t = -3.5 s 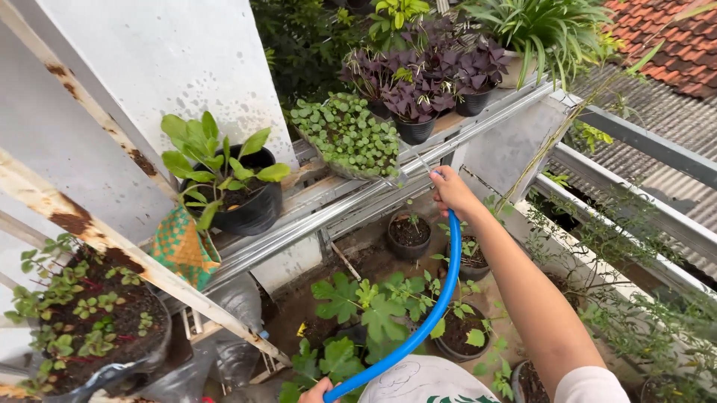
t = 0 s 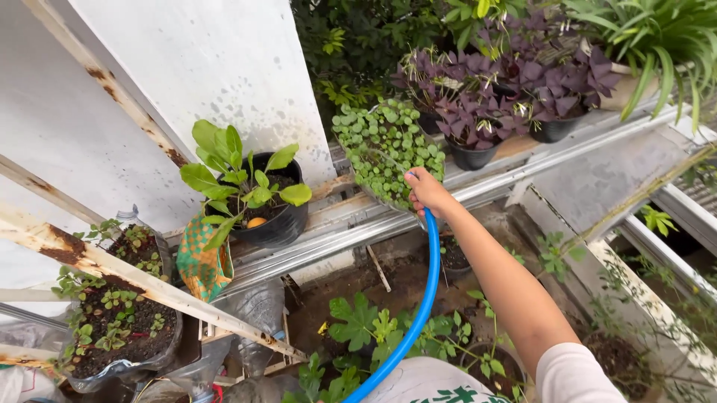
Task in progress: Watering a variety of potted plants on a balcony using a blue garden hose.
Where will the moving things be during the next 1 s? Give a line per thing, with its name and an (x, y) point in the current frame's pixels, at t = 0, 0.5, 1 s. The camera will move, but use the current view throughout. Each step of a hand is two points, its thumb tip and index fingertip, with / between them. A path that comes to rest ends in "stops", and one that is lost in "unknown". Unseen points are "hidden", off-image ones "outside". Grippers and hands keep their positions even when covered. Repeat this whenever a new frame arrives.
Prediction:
blue garden hose: (421, 318) (416, 290) (419, 280)
right hand: (408, 175)/(406, 177) (401, 150)/(398, 153) (417, 131)/(415, 136)

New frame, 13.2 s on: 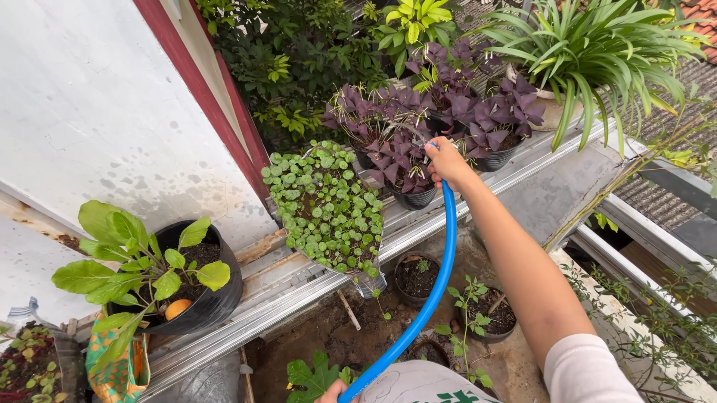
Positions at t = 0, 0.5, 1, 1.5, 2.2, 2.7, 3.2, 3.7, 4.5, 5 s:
blue garden hose: (429, 307) (428, 306) (448, 288) (480, 262) (475, 264) (477, 266) (480, 269) (480, 264) (486, 274) (481, 275)
right hand: (429, 146)/(428, 147) (422, 147)/(421, 148) (457, 129)/(455, 135) (501, 104)/(501, 110) (503, 102)/(502, 109) (500, 107)/(499, 113) (503, 109)/(502, 115) (515, 100)/(503, 105) (504, 118)/(499, 124) (494, 118)/(490, 123)

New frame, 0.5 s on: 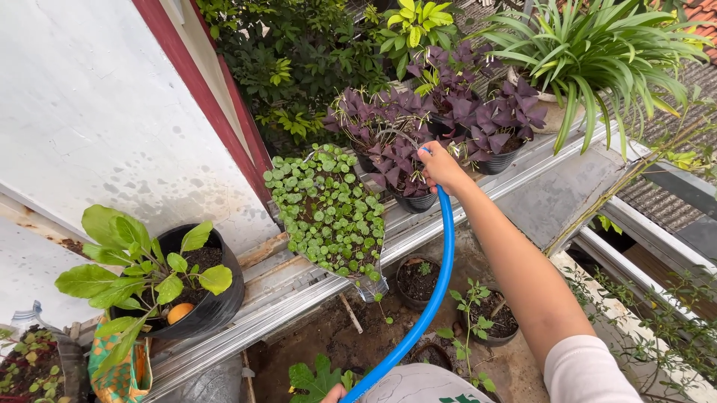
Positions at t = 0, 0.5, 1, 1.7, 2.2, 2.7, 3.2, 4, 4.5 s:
blue garden hose: (429, 311) (449, 293) (481, 267) (475, 268) (477, 270) (481, 273) (481, 269) (486, 279) (482, 280)
right hand: (422, 151)/(421, 152) (457, 133)/(455, 140) (500, 109)/(501, 114) (502, 106)/(501, 113) (499, 111)/(498, 117) (502, 114)/(502, 119) (515, 105)/(503, 110) (503, 122)/(499, 128) (494, 122)/(490, 128)

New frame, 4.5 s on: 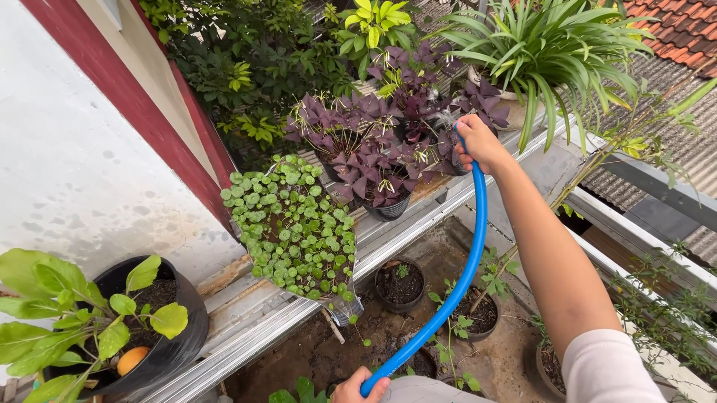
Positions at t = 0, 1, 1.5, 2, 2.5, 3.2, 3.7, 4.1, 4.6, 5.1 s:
blue garden hose: (460, 289) (458, 285) (454, 286) (424, 280) (426, 282) (432, 285) (459, 292) (472, 301) (475, 308) (485, 315)
left hand: (390, 373)/(371, 390) (386, 373)/(370, 390) (382, 373)/(366, 389) (349, 368)/(339, 388) (352, 371)/(342, 389) (357, 374)/(347, 391) (381, 378)/(367, 393) (386, 384)/(372, 398) (387, 390)/(370, 402) (392, 393)/outside
right hand: (460, 123)/(457, 129) (470, 124)/(467, 130) (477, 125)/(475, 130) (454, 121)/(452, 126) (454, 123)/(450, 127) (446, 121)/(442, 127) (489, 133)/(486, 138) (512, 145)/(508, 152) (503, 152)/(498, 157) (508, 159)/(506, 165)

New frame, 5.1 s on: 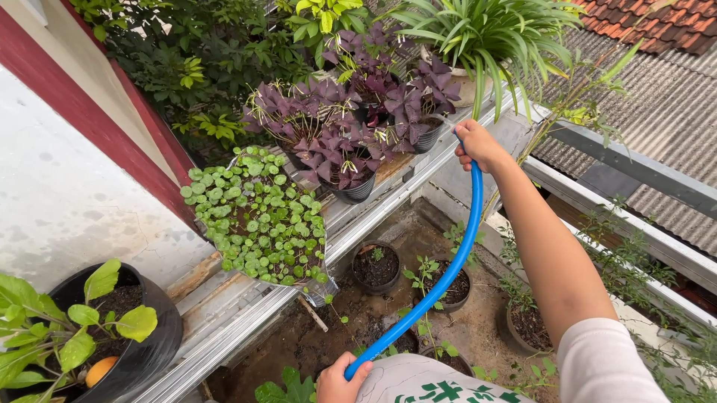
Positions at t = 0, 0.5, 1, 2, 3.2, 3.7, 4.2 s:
blue garden hose: (449, 275) (451, 269) (447, 263) (447, 267) (494, 206) (500, 209) (506, 213)
left hand: (371, 361)/(355, 374) (372, 356)/(357, 370) (371, 354)/(356, 367) (371, 353)/(357, 369) (424, 289)/(412, 302) stops
right hand: (458, 127)/(457, 133) (473, 122)/(469, 129) (471, 118)/(468, 124) (473, 121)/(470, 128) (522, 41)/(518, 49) (531, 57)/(526, 65) (539, 65)/(535, 71)

